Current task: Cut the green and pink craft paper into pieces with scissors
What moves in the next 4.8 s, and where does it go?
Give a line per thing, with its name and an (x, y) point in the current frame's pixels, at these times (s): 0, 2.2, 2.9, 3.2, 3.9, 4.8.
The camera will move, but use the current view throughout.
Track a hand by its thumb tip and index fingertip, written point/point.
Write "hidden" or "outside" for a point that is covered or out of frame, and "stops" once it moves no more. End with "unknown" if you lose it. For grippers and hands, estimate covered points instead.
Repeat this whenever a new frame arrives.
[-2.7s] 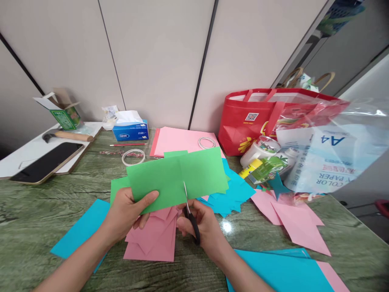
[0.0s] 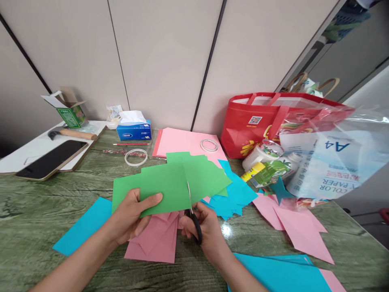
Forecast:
black-handled scissors: (193, 216) (188, 220) (191, 218) (209, 210) (232, 194) (193, 216)
green paper strip: (167, 187) (189, 182) hidden hidden hidden hidden
green paper strip: (124, 187) hidden (158, 184) (183, 193) (178, 182) (172, 171)
right hand: (176, 221)/(184, 215) (174, 231)/(182, 222) (177, 234)/(181, 213) (187, 208)/(190, 192) (214, 189)/(222, 185) (181, 224)/(180, 212)

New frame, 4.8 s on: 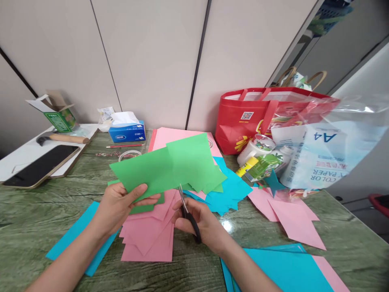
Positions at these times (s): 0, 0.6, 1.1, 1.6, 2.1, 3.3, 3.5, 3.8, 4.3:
green paper strip: (165, 171) (171, 174) (172, 174) (171, 174) (171, 173) (167, 178) (166, 178) (166, 177) (165, 182)
left hand: (150, 187)/(151, 184) (156, 192)/(157, 191) (155, 192)/(157, 190) (156, 192)/(156, 191) (156, 192)/(157, 192) (157, 194)/(157, 195) (157, 194)/(158, 194) (157, 194)/(157, 195) (160, 197)/(161, 198)

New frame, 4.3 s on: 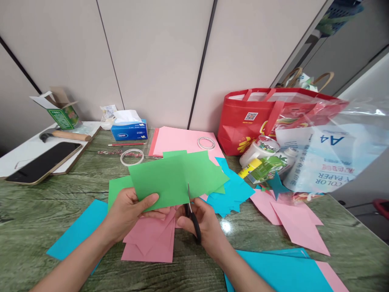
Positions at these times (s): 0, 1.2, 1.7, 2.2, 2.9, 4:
black-handled scissors: (191, 215) (191, 213) (191, 212) (191, 212) (189, 211) (210, 195)
right hand: (177, 225)/(182, 210) (174, 222)/(181, 210) (176, 218)/(179, 210) (176, 217)/(180, 212) (174, 212)/(179, 214) (199, 190)/(199, 187)

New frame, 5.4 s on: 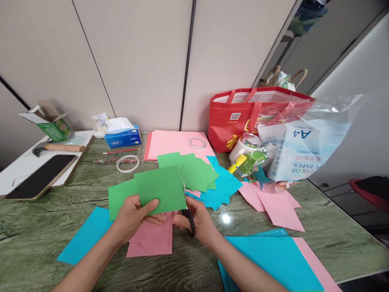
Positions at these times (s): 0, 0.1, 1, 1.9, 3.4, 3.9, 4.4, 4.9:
black-handled scissors: (188, 213) (188, 213) (218, 185) (194, 202) (201, 198) (201, 199) (197, 205) (201, 196)
green paper strip: (160, 190) (160, 190) (193, 170) stops
green paper strip: (120, 194) (120, 194) (146, 193) (144, 197) (156, 184) (159, 189) (167, 190) (162, 221)
left hand: (162, 202)/(162, 207) (162, 202)/(162, 207) (149, 205)/(144, 179) (133, 193)/(140, 192) (150, 194)/(157, 189) (153, 191)/(167, 191) (152, 191)/(153, 189) (158, 201)/(165, 196)
right hand: (172, 220)/(174, 211) (172, 219)/(176, 212) (209, 178)/(214, 178) (181, 205)/(182, 196) (185, 201)/(190, 187) (184, 202)/(191, 195) (180, 210)/(182, 198) (186, 198)/(189, 187)

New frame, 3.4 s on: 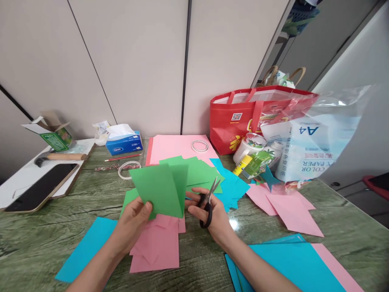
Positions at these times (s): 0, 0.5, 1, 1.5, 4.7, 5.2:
black-handled scissors: (208, 203) (208, 204) (204, 211) (207, 201) (186, 214) (186, 215)
green paper strip: (159, 190) (162, 195) (171, 195) (167, 230) (163, 186) (163, 185)
left hand: (154, 201)/(161, 195) (157, 198)/(171, 196) (155, 197)/(156, 195) (162, 208)/(169, 202) (171, 190)/(174, 203) unknown
right hand: (191, 207)/(195, 191) (190, 209)/(197, 200) (186, 217)/(187, 204) (191, 204)/(194, 192) (174, 228)/(176, 213) (175, 227)/(177, 215)

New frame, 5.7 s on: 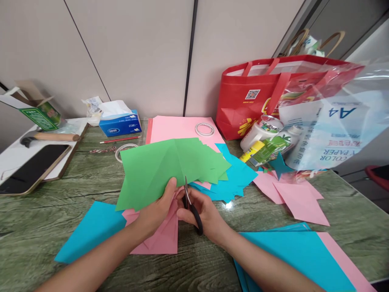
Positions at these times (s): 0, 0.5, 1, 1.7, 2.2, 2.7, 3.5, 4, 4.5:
green paper strip: (162, 171) (162, 170) (163, 172) (163, 172) (163, 172) (164, 172) (164, 176) (164, 177) (166, 181)
right hand: (179, 219)/(179, 204) (179, 219)/(181, 206) (177, 219)/(180, 203) (175, 220)/(181, 202) (176, 216)/(182, 202) (178, 213)/(180, 195) (177, 213)/(180, 199) (175, 210)/(181, 200) (178, 210)/(182, 198)

